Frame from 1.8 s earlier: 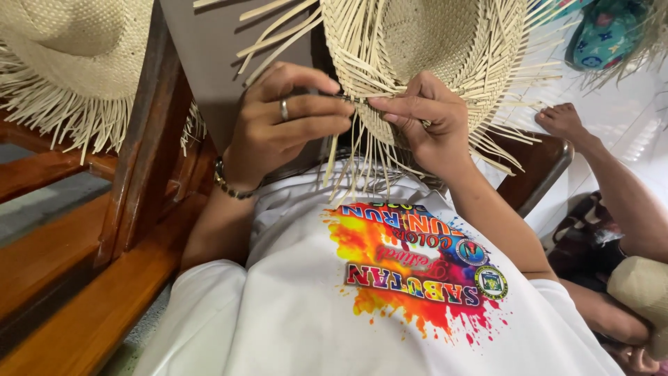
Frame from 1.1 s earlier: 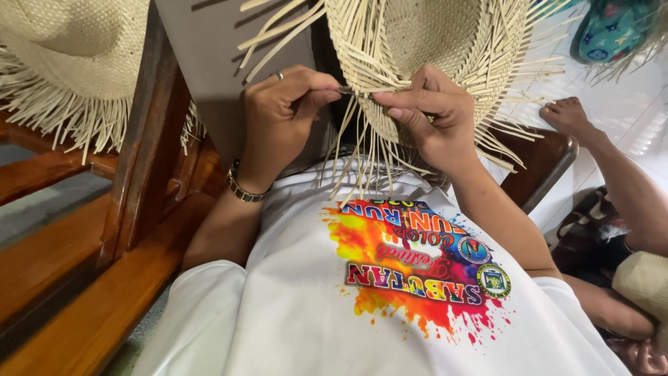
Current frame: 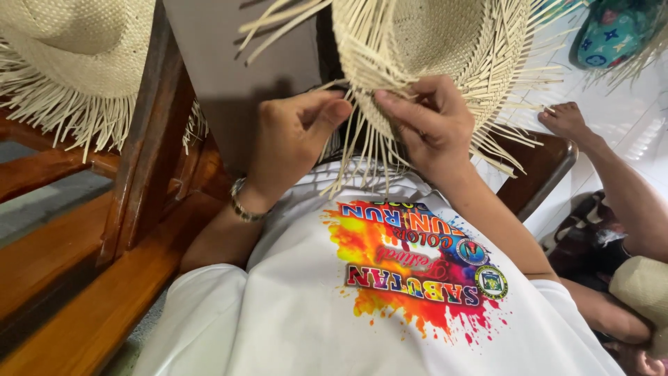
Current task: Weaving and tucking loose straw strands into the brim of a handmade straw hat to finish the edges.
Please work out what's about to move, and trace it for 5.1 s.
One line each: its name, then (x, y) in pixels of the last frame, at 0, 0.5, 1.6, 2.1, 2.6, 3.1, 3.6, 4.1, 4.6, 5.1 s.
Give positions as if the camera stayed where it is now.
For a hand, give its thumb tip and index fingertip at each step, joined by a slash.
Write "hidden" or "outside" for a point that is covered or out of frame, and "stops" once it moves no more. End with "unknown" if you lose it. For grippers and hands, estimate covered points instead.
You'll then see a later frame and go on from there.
unfinished woven straw hat: (433, 44) (430, 46) (433, 45) (427, 43) (427, 45) (425, 48) (429, 47) (423, 43) stops
thin metal weaving tool with wooden handle: (374, 95) (371, 100) (384, 106) (412, 112) (434, 124) (429, 118) (424, 107) (410, 100) (394, 91) (371, 92)
left hand: (347, 104)/(348, 108) (351, 92)/(355, 100) (349, 96)/(353, 87) (337, 83)/(346, 91) (341, 83)/(347, 72) (335, 73)/(347, 88) (335, 69)/(345, 90) (341, 77)/(345, 92) (343, 90)/(343, 81) (338, 87)/(344, 83)
right hand: (387, 107)/(379, 98) (390, 115)/(385, 106) (423, 139)/(397, 118) (445, 130)/(422, 126) (460, 139)/(443, 131) (472, 146)/(437, 125) (431, 131)/(430, 106) (419, 130)/(427, 99) (427, 102)/(407, 94) (406, 114)/(384, 93)

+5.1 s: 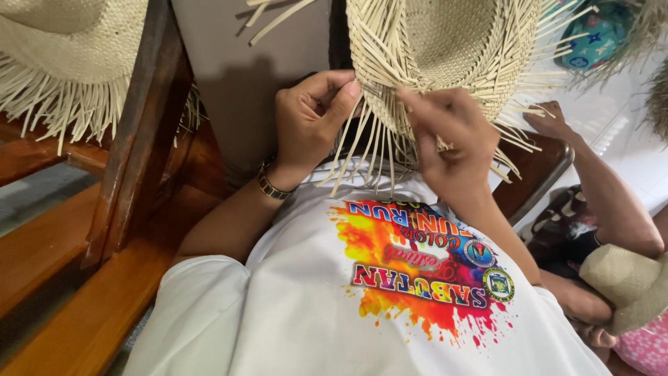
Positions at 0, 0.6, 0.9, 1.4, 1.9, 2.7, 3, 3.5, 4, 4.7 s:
thin metal weaving tool with wooden handle: (388, 93) (438, 15) (427, 23) (442, 8) (436, 22) hidden hidden hidden hidden hidden
left hand: (355, 86)/(359, 81) (356, 89)/(357, 82) (357, 89)/(359, 82) (358, 92)/(360, 85) (361, 95)/(361, 86) (361, 92)/(360, 76) (363, 95)/(361, 77) (363, 94)/(363, 82) (359, 94)/(359, 86) (358, 88)/(361, 96)
right hand: (422, 116)/(405, 95) (393, 10)/(405, 29) (428, 32)/(388, 16) (413, 1)/(415, 7) (425, 29)/(393, 31) (387, 47)/(396, 32) (393, 51)/(394, 31) (392, 55)/(401, 49) (381, 35)/(392, 37) (386, 14)/(403, 20)

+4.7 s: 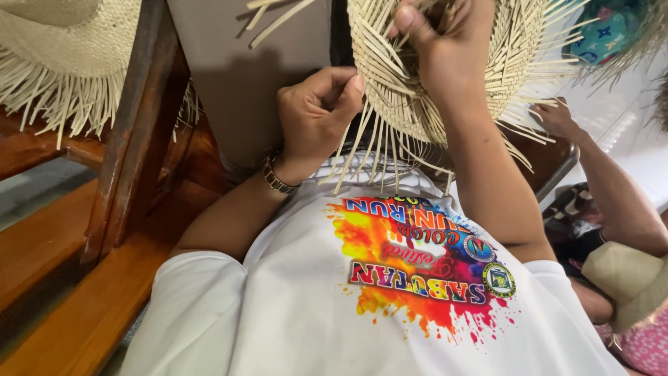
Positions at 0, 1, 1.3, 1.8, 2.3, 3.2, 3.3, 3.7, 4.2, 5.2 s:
unfinished woven straw hat: (445, 46) (456, 33) (459, 38) (457, 39) (458, 44) (460, 48) (459, 49) (458, 50) (453, 48) (451, 50)
thin metal weaving tool with wooden handle: hidden (436, 102) (443, 97) (445, 96) (434, 97) (415, 99) (414, 100) (412, 96) (408, 94) (394, 96)
left hand: (360, 79)/(363, 88) (373, 89)/(368, 94) (376, 92)/(379, 95) (371, 90)/(375, 104) (379, 93)/(370, 113) (386, 93)/(382, 112) (384, 92)/(379, 117) (383, 92)/(379, 106) (380, 94)/(376, 107) (371, 94)/(370, 106)
right hand: (389, 2)/(407, 8) (388, 111)/(400, 92) (409, 84)/(423, 97) (411, 83)/(426, 97) (440, 130)/(438, 100) (464, 118)/(438, 104) (465, 119)/(436, 103) (447, 102)/(433, 95) (430, 103)/(430, 95) (414, 110)/(414, 100)

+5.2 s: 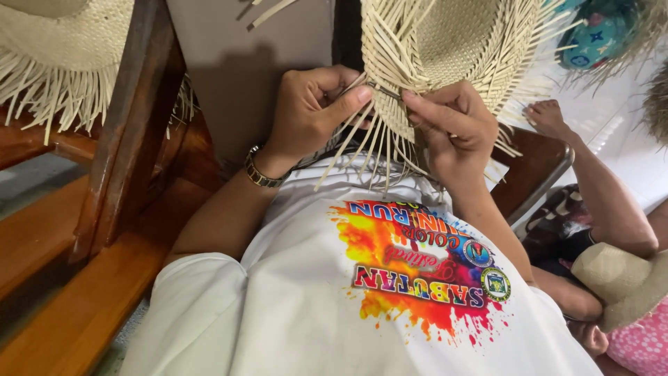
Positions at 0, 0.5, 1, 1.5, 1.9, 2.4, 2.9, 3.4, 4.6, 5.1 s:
unfinished woven straw hat: (451, 48) (449, 50) (449, 47) (462, 36) (468, 35) (469, 39) (466, 42) (466, 45) (469, 30) (462, 38)
thin metal weaving tool with wooden handle: (391, 94) (392, 93) (389, 88) (392, 74) (392, 88) (393, 84) (392, 83) (392, 84) (390, 90) (386, 98)
left hand: (368, 92)/(367, 104) (368, 87)/(367, 100) (366, 86)/(370, 100) (322, 62)/(336, 37) (373, 101)/(385, 98) (372, 86)/(367, 92) (373, 81)/(369, 80) (374, 82)/(370, 79) (370, 103)/(362, 104) (376, 99)/(377, 98)
right hand: (411, 109)/(412, 99) (447, 124)/(410, 100) (409, 105)/(407, 93) (408, 98)/(414, 75) (407, 108)/(410, 88) (410, 104)/(413, 85) (413, 105)/(415, 85) (413, 105)/(416, 85) (407, 108)/(408, 94) (406, 109)/(405, 102)

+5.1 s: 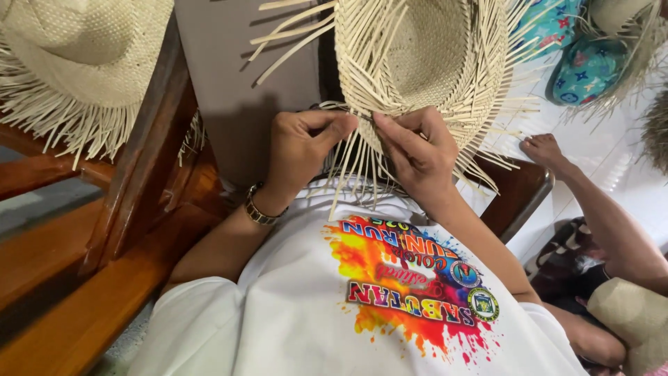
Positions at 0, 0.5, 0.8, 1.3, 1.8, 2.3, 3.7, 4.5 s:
thin metal weaving tool with wooden handle: (364, 116) (365, 117) (368, 125) (372, 130) (379, 125) (396, 133) (387, 120) (367, 115)
left hand: (355, 116)/(357, 116) (343, 107)/(347, 112) (340, 108)/(345, 113) (343, 108)/(349, 117) (335, 103)/(344, 110) (339, 103)/(346, 102) stops
right hand: (382, 126)/(380, 118) (381, 126)/(378, 119) (386, 133)/(376, 130) (393, 151)/(379, 129) (408, 153)/(392, 134) (406, 157)/(402, 137) (421, 144)/(393, 128) (409, 142)/(375, 125)

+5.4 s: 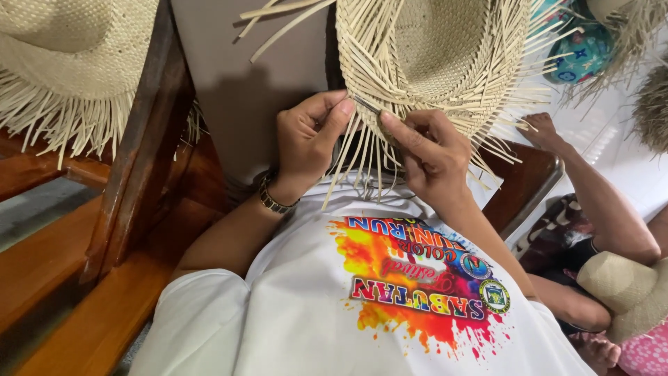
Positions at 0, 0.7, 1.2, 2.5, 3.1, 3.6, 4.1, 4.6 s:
unfinished woven straw hat: (433, 54) (432, 57) (431, 81) (432, 75) (430, 75) (428, 75) (434, 70) (433, 76)
thin metal weaving tool with wooden handle: (371, 108) (370, 106) (424, 133) (408, 128) (405, 124) (407, 125) (415, 122) hidden
left hand: (345, 103)/(353, 102) (341, 98)/(346, 97) (341, 90)/(349, 95) (504, 233)/(504, 168) (555, 363)/(588, 300) outside/(576, 374) (340, 79)/(340, 38) (342, 106)/(320, 114)
right hand: (404, 130)/(384, 118) (403, 134)/(380, 120) (413, 133)/(414, 134) (400, 121)/(396, 123) (401, 120)/(394, 122) (399, 118)/(393, 121) (406, 127)/(406, 107) (417, 135)/(416, 112)

